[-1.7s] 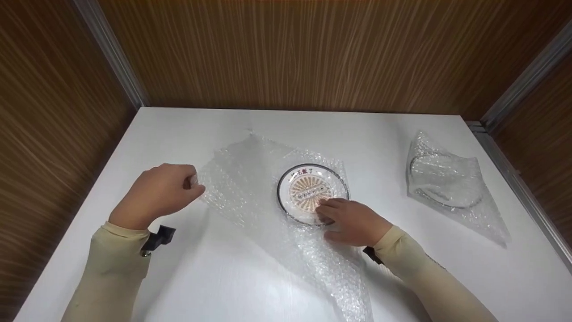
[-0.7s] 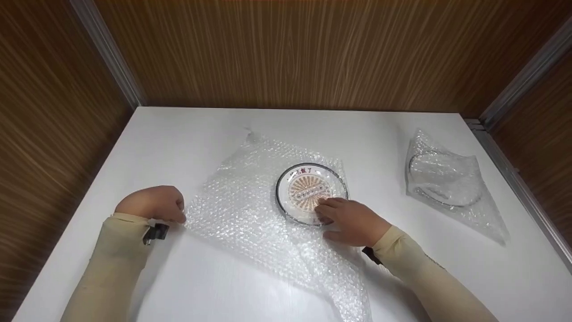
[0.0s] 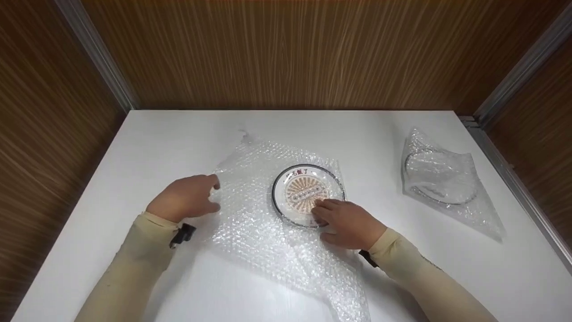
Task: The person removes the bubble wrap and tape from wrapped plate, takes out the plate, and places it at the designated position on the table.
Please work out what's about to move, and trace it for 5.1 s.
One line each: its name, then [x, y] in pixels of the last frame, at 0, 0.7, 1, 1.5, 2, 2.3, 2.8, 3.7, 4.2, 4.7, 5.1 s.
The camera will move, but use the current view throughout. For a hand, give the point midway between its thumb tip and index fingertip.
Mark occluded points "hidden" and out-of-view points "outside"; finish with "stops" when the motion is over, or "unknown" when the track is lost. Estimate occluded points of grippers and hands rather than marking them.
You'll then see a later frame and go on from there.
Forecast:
left hand: [222, 197] [259, 198] [261, 199] [256, 199] [258, 201] [259, 202] [259, 207] [257, 225] [258, 220] [267, 200] [271, 199]
right hand: [325, 221] [322, 222] [321, 221] [321, 222] [322, 222] [321, 221] [325, 224] [329, 224] [327, 224] [314, 227] [310, 237]

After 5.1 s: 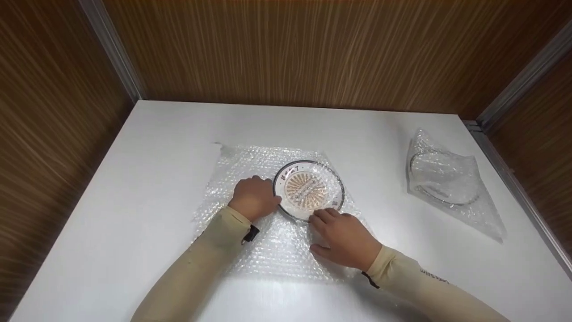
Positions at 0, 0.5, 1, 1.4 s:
right hand: [316, 231] [320, 231] [327, 226] unknown

